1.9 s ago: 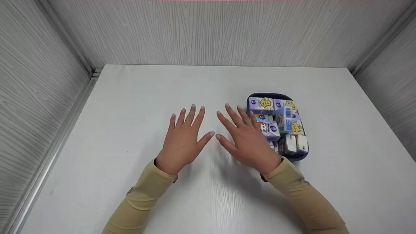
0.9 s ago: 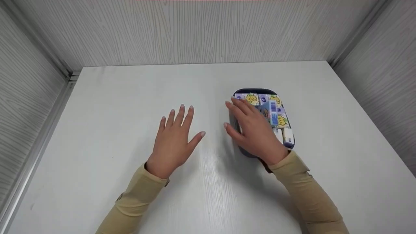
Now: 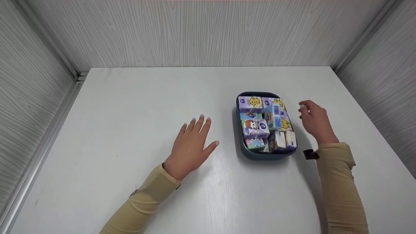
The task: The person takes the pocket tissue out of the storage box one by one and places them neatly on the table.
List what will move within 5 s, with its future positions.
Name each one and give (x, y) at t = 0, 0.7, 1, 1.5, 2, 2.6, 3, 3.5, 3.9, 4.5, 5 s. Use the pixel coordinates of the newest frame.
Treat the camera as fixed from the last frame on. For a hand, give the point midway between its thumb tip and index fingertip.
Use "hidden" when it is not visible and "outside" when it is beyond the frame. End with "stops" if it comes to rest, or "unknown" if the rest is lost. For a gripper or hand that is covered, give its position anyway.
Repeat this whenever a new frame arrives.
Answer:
purple tissue pack with white cartoon character: (255, 128) (255, 128) (255, 128) (255, 128) (257, 129) (229, 116) (180, 112) (167, 118) (165, 115) (163, 104) (162, 102)
left hand: (210, 128) (215, 131) (230, 124) (249, 123) (248, 127) (222, 116) (176, 110) (163, 119) (162, 116) (160, 105) (161, 104)
right hand: (296, 102) (283, 111) stops

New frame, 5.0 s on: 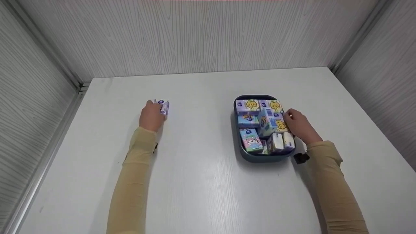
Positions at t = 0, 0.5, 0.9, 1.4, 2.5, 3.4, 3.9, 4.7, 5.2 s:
blue tissue pack with pink and white cartoon: (251, 140) (251, 140) (251, 140) (251, 140) (254, 141) (223, 129) (203, 140) (184, 123) (173, 117)
left hand: (160, 110) (160, 106) (200, 104) (245, 126) (258, 139) (227, 127) (205, 138) (190, 127) (181, 123)

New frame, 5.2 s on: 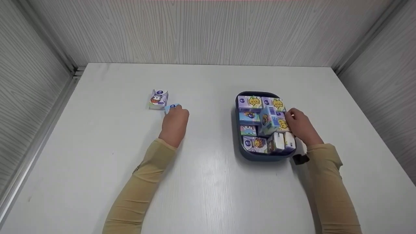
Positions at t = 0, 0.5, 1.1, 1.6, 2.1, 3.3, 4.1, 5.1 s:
blue tissue pack with pink and white cartoon: (173, 110) (178, 108) (174, 102) stops
blue tissue pack with yellow cartoon: (268, 120) (268, 120) (268, 120) (268, 120) (268, 120) (269, 123) (266, 123) (255, 115)
left hand: (181, 116) (181, 115) (177, 107) (176, 106) (179, 105) (262, 113) (264, 122) (247, 111)

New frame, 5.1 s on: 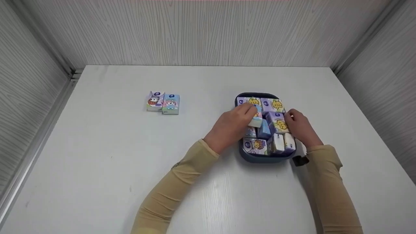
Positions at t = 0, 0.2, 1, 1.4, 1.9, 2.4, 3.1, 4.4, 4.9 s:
blue tissue pack with yellow cartoon: (255, 116) (241, 110) (211, 125) (206, 123) (191, 114) (186, 109) (184, 107) (182, 101) (180, 100)
left hand: (247, 113) (235, 109) (208, 120) (209, 127) (193, 117) (187, 111) (185, 107) (183, 101) (182, 98)

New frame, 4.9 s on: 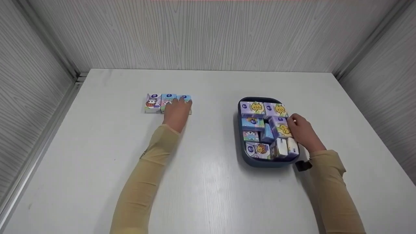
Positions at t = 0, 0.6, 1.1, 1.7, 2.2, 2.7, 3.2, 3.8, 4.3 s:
purple tissue pack with yellow cartoon: (252, 108) (252, 108) (252, 108) (253, 113) (255, 117) (240, 103) (215, 108) (217, 110) (214, 109)
left hand: (186, 102) (208, 104) (239, 106) (247, 114) (250, 115) (235, 102) (213, 106) (216, 113) (216, 114)

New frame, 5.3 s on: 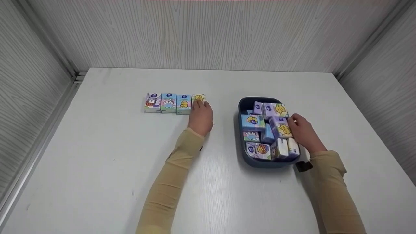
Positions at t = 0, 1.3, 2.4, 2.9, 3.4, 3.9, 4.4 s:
tissue pack with white side: (281, 148) (281, 148) (280, 149) (279, 148) (255, 127) (219, 121) hidden
left hand: (205, 107) (252, 110) (276, 148) (279, 148) (252, 124) (220, 115) (214, 132)

